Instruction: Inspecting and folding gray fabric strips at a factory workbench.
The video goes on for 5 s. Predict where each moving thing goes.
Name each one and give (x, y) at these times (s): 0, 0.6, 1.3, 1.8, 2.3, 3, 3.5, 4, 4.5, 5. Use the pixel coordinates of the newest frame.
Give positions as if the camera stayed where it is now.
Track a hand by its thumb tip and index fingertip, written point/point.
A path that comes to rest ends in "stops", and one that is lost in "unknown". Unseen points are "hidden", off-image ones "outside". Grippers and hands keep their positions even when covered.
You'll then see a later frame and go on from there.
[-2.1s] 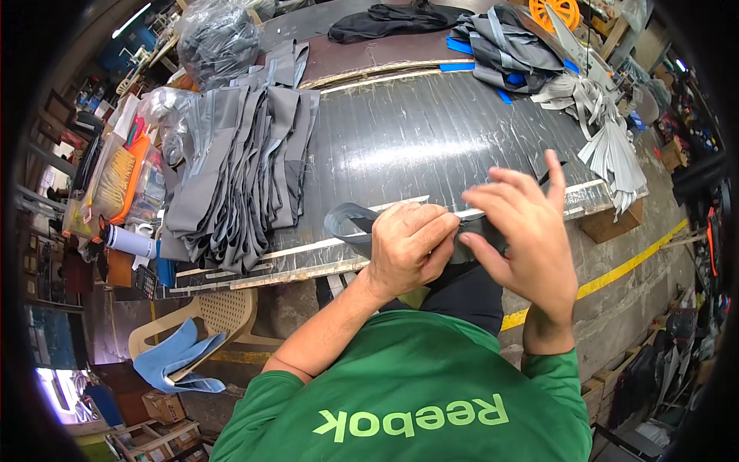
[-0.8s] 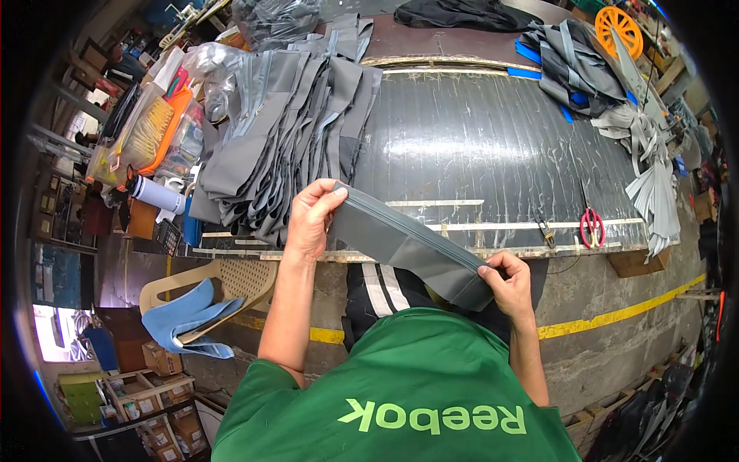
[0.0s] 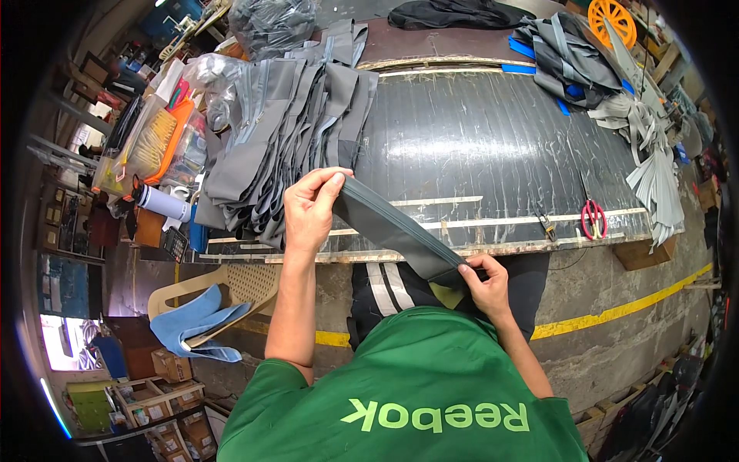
gray zippered fabric strip: (402, 234) (464, 250) (457, 249) (472, 235) (484, 248) (503, 232) (490, 247) (389, 112) (198, 80) hidden
left hand: (342, 176)/(349, 172) (459, 221)/(467, 215) (460, 225)/(461, 210) (462, 220)/(455, 228) (484, 222)/(481, 214) (412, 223)/(409, 216) (417, 214)/(418, 214) (271, 44)/(279, 29) (207, 127)/(208, 119) (306, 179)/(299, 162)
right hand: (462, 265)/(465, 266) (468, 229)/(473, 226) (468, 228)/(470, 228) (509, 218)/(512, 209) (500, 213)/(494, 199) (629, 217)/(626, 210) (588, 252)/(584, 248) (529, 229)/(522, 220) (481, 254)/(477, 249) (482, 251)/(479, 245)

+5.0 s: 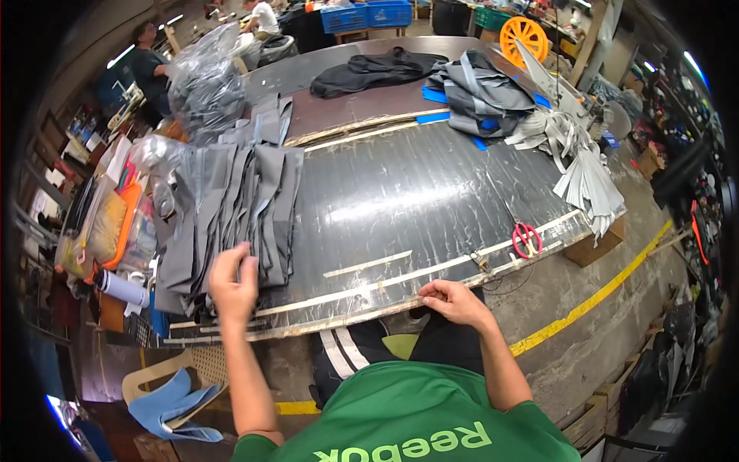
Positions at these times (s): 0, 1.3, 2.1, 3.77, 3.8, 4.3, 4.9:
tangled bundle of gray fabric strips: (483, 95) (486, 108) (470, 148) (472, 155) stops
gray zippered fabric strip: hidden hidden hidden (415, 255) (415, 255) (412, 261) (406, 269)
small thread snips: (478, 260) (478, 260) (478, 260) (480, 263) (482, 264) (475, 288) (498, 264)
left hand: (251, 262)/(243, 247) (419, 280)/(410, 253) (416, 262)/(405, 235) (450, 291)/(449, 281) (454, 287)/(453, 277) (428, 286)/(430, 279) (386, 266)/(390, 247)
right hand: (424, 299)/(421, 294) (504, 77)/(511, 70) (494, 142)/(495, 136) (485, 274)/(492, 262) (485, 276)/(492, 262) (491, 293)/(487, 284) (495, 268)/(506, 258)

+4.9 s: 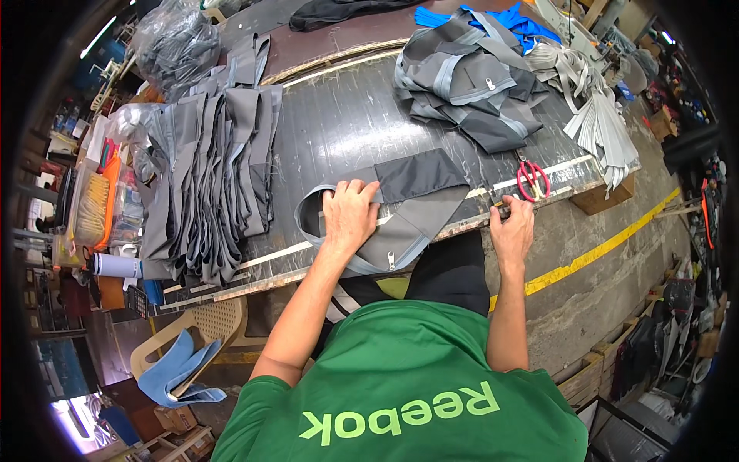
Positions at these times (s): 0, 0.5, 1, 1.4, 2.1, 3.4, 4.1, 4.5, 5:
gray zippered fabric strip: (393, 208) (390, 208) (386, 209) (385, 209) (385, 210) (384, 213) (383, 218) (379, 215) (380, 207)
small thread snips: (498, 203) (484, 179) (424, 175) hidden hidden hidden hidden (393, 159) (377, 164)
left hand: (371, 205)/(373, 184) (369, 190)/(383, 185) (370, 194)/(375, 191) (371, 196)/(376, 192) (376, 196)/(376, 194) (375, 186)/(374, 182) (378, 184)/(377, 181) (356, 139)/(357, 140) (352, 141)/(355, 143)
right hand: (494, 208)/(506, 197) (489, 189)/(481, 185) (430, 171)/(419, 169) (429, 159)/(422, 163) (429, 155)/(425, 160) (392, 194)/(403, 190) (396, 188)/(409, 190) (397, 162)/(404, 149) (374, 169)/(386, 158)

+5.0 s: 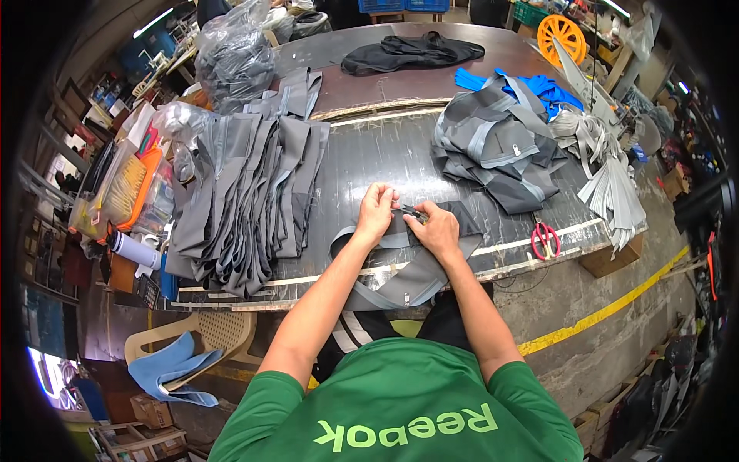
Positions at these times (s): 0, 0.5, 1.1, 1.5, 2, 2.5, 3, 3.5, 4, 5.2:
gray zippered fabric strip: (406, 252) (405, 253) (413, 254) (405, 249) (382, 239) (375, 247) (381, 254) (389, 265) (384, 267) (378, 261)
small thread snips: (412, 213) (422, 208) (493, 237) (500, 235) (500, 235) (500, 235) (500, 235) (500, 235) (495, 214) (446, 214)
left hand: (390, 188)/(392, 190) (356, 180)/(358, 178) (379, 227)/(375, 225) (373, 213)/(376, 220) (262, 216)/(274, 221) (291, 228)/(274, 233) (372, 250)/(369, 219) (397, 235)/(398, 230) (400, 231)/(403, 237) (345, 222)/(347, 240)
right hand: (405, 216)/(417, 209) (412, 205)/(424, 202) (492, 234)/(502, 232) (435, 269)/(440, 275) (503, 227)/(491, 208) (457, 234)/(466, 232) (443, 275)/(444, 270) (470, 253)/(475, 242) (493, 222)/(497, 221) (441, 219)/(450, 211)

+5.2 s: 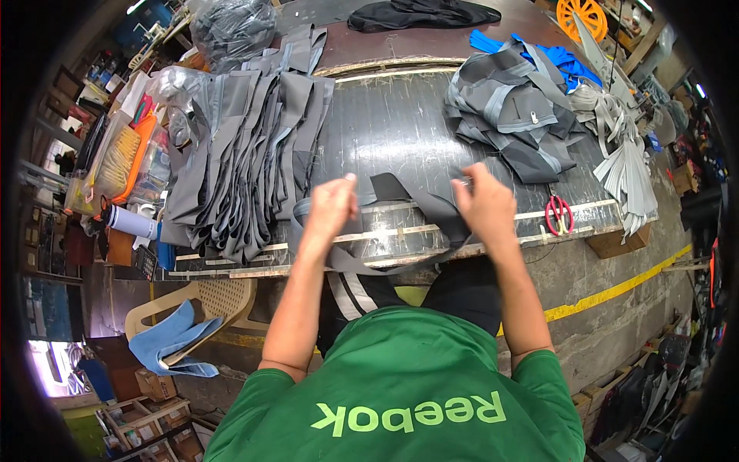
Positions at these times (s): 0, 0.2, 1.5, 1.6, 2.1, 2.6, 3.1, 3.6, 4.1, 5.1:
gray zippered fabric strip: (387, 224) (391, 222) (404, 211) (409, 214) (416, 227) (399, 231) (399, 231) (407, 196) (387, 184) (379, 247)
small thread snips: (463, 178) (489, 181) stops
left hand: (353, 181)/(354, 200) (345, 186)/(333, 184) (336, 238)/(333, 232) (336, 243)/(335, 230) (322, 239)/(319, 221) (293, 252)/(301, 235) (318, 201)/(311, 193) (306, 187)/(301, 194) (394, 227)/(393, 228) (338, 220)/(365, 194)
right hand: (456, 182)/(466, 174) (482, 181)/(492, 175) (491, 217)/(492, 219) (500, 225)/(501, 228) (509, 238)/(512, 242) (499, 242)/(503, 226) (495, 200)/(492, 204) (508, 186)/(510, 178) (414, 223)/(413, 216) (431, 235)/(426, 233)

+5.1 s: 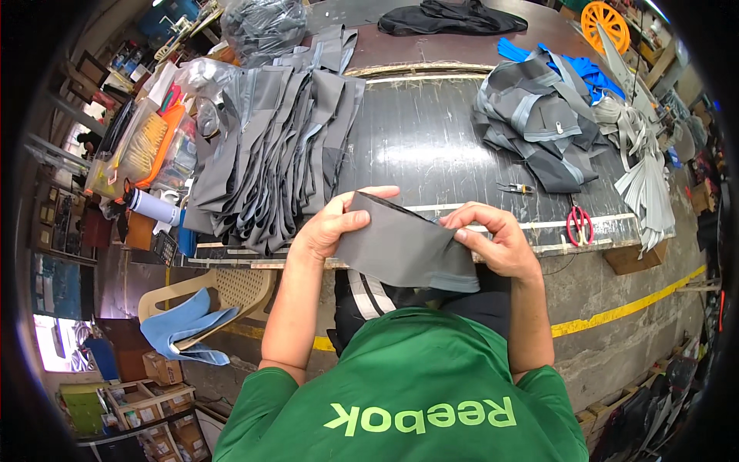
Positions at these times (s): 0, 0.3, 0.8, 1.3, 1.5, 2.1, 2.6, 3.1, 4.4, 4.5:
gray zippered fabric strip: (404, 245) (419, 230) (424, 233) (324, 165) (303, 112) (217, 144) (268, 178) (319, 187) (417, 199) (419, 206)
left hand: (367, 215)/(392, 193) (383, 204)/(382, 189) (377, 201)/(380, 187) (317, 59)/(328, 50) (346, 3)/outside unknown
right hand: (455, 236)/(451, 234) (475, 217)/(472, 216) (471, 217)/(468, 215) (392, 274)/(388, 208) (370, 242)/(359, 172) (303, 225)/(312, 180) (396, 185)/(397, 179) (470, 309)/(437, 258) (531, 196)/(542, 185) (523, 207)/(527, 188)

